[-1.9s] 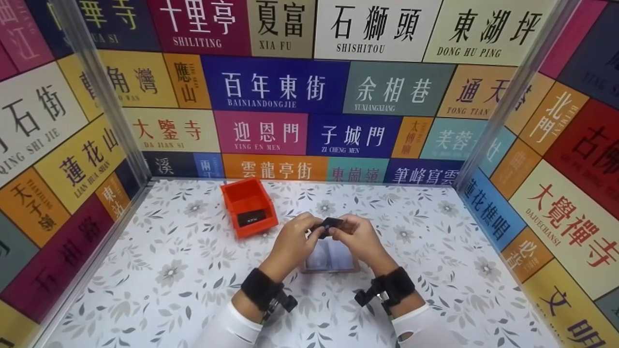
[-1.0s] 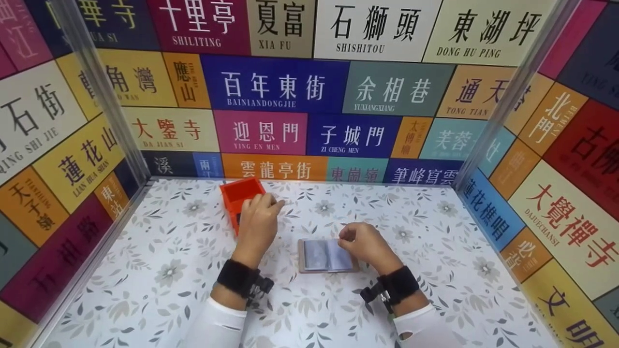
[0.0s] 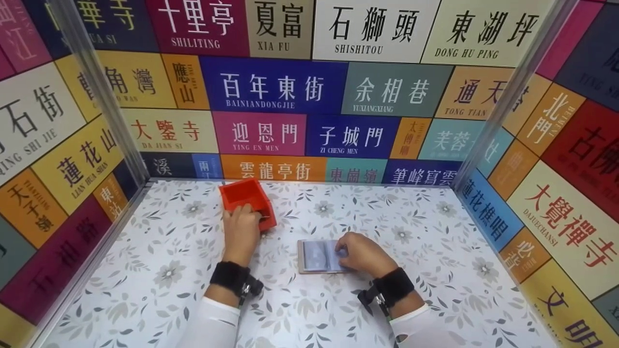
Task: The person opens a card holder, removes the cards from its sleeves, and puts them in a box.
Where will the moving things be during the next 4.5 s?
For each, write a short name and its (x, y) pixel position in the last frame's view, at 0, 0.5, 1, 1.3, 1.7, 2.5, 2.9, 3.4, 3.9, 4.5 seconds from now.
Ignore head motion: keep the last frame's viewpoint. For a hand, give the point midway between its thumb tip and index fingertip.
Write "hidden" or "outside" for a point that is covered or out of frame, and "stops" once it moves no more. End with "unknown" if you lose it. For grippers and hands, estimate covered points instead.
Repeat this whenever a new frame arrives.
left hand: (263, 211) (260, 218) (274, 214) (305, 234) (313, 251) (315, 254) stops
right hand: (345, 253) (344, 250) (344, 250) (344, 251) (344, 251) (343, 248) (327, 247) (326, 254) (336, 244) (352, 238)

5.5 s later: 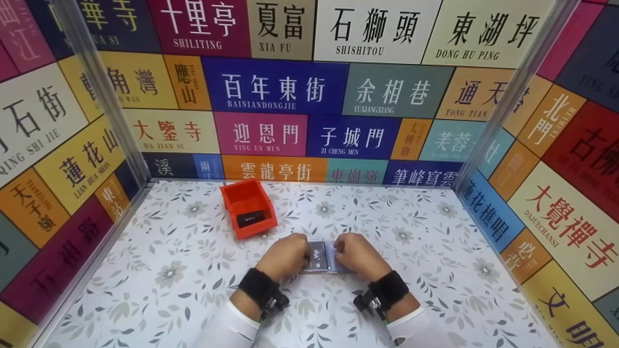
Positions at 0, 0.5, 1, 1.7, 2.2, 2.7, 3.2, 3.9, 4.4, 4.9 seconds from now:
black card: (316, 255) (319, 254) (321, 253) (322, 253) (326, 252) (336, 241) (326, 233) (328, 230) (317, 221) (284, 210)
left hand: (312, 255) (317, 256) (318, 257) (317, 255) (317, 256) (317, 255) (321, 225) (327, 225) (319, 217) (294, 206)
right hand: (342, 247) (336, 247) (336, 240) (333, 243) (335, 244) (347, 235) (338, 229) (335, 228) (335, 232) (344, 247)

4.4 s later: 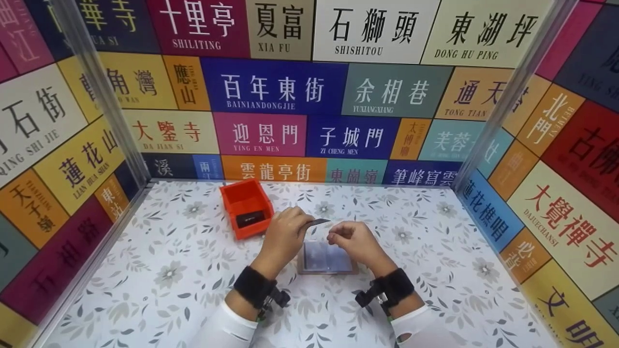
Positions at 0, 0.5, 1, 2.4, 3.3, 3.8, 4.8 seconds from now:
black card: (316, 221) (283, 210) (269, 206) (255, 214) (250, 218) stops
left hand: (319, 217) (293, 206) (274, 203) (267, 218) (313, 250) (313, 257) (314, 257)
right hand: (335, 232) (344, 247) (346, 253) (344, 253) (344, 254) (344, 254) (327, 253)

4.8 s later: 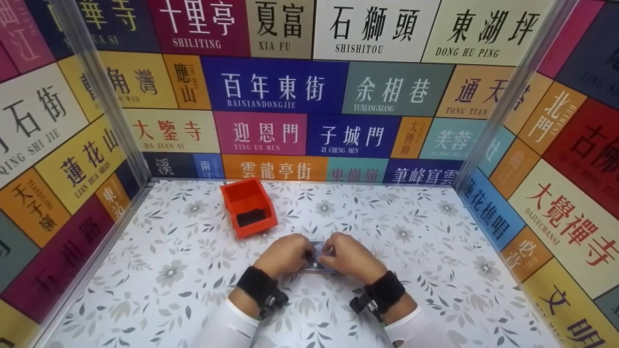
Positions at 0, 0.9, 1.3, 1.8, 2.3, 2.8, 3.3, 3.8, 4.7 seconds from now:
right hand: (328, 252) (328, 257) (331, 256) (340, 245) (351, 245) (356, 248) (351, 243) (349, 247) (335, 236)

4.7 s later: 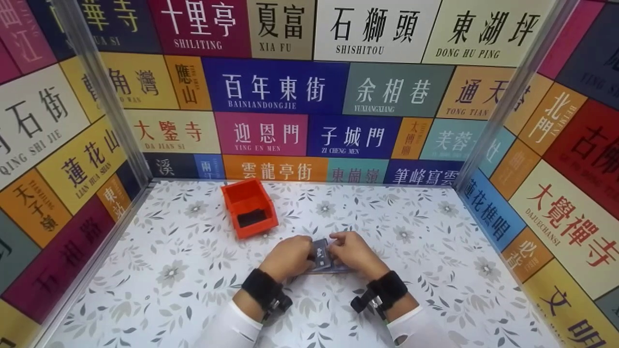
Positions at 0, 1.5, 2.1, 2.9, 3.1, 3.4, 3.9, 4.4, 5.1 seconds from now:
black card: (321, 254) (325, 250) (330, 229) (329, 227) (329, 228) (328, 229) (327, 226) (305, 211) (264, 200)
left hand: (317, 256) (317, 256) (318, 232) (328, 219) (329, 221) (329, 222) (326, 221) (308, 208) (275, 197)
right hand: (336, 237) (335, 243) (341, 228) (335, 225) (335, 225) (334, 226) (334, 226) (337, 235) (342, 253)

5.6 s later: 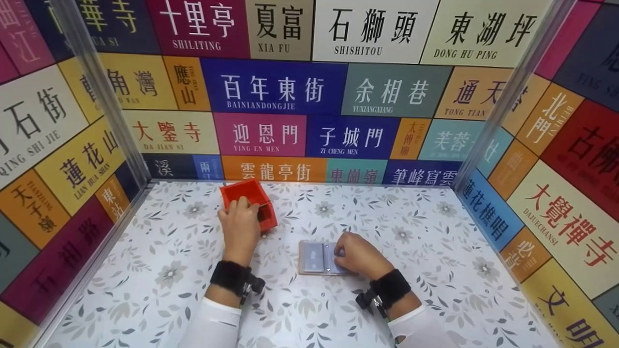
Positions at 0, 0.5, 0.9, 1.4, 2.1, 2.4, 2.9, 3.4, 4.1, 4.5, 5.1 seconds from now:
left hand: (261, 204) (263, 214) (263, 221) (272, 218) (310, 239) (314, 250) (309, 257) (312, 254) stops
right hand: (341, 254) (341, 254) (341, 253) (341, 254) (341, 254) (341, 254) (341, 254) (341, 254) (341, 252) (329, 250) (331, 256)

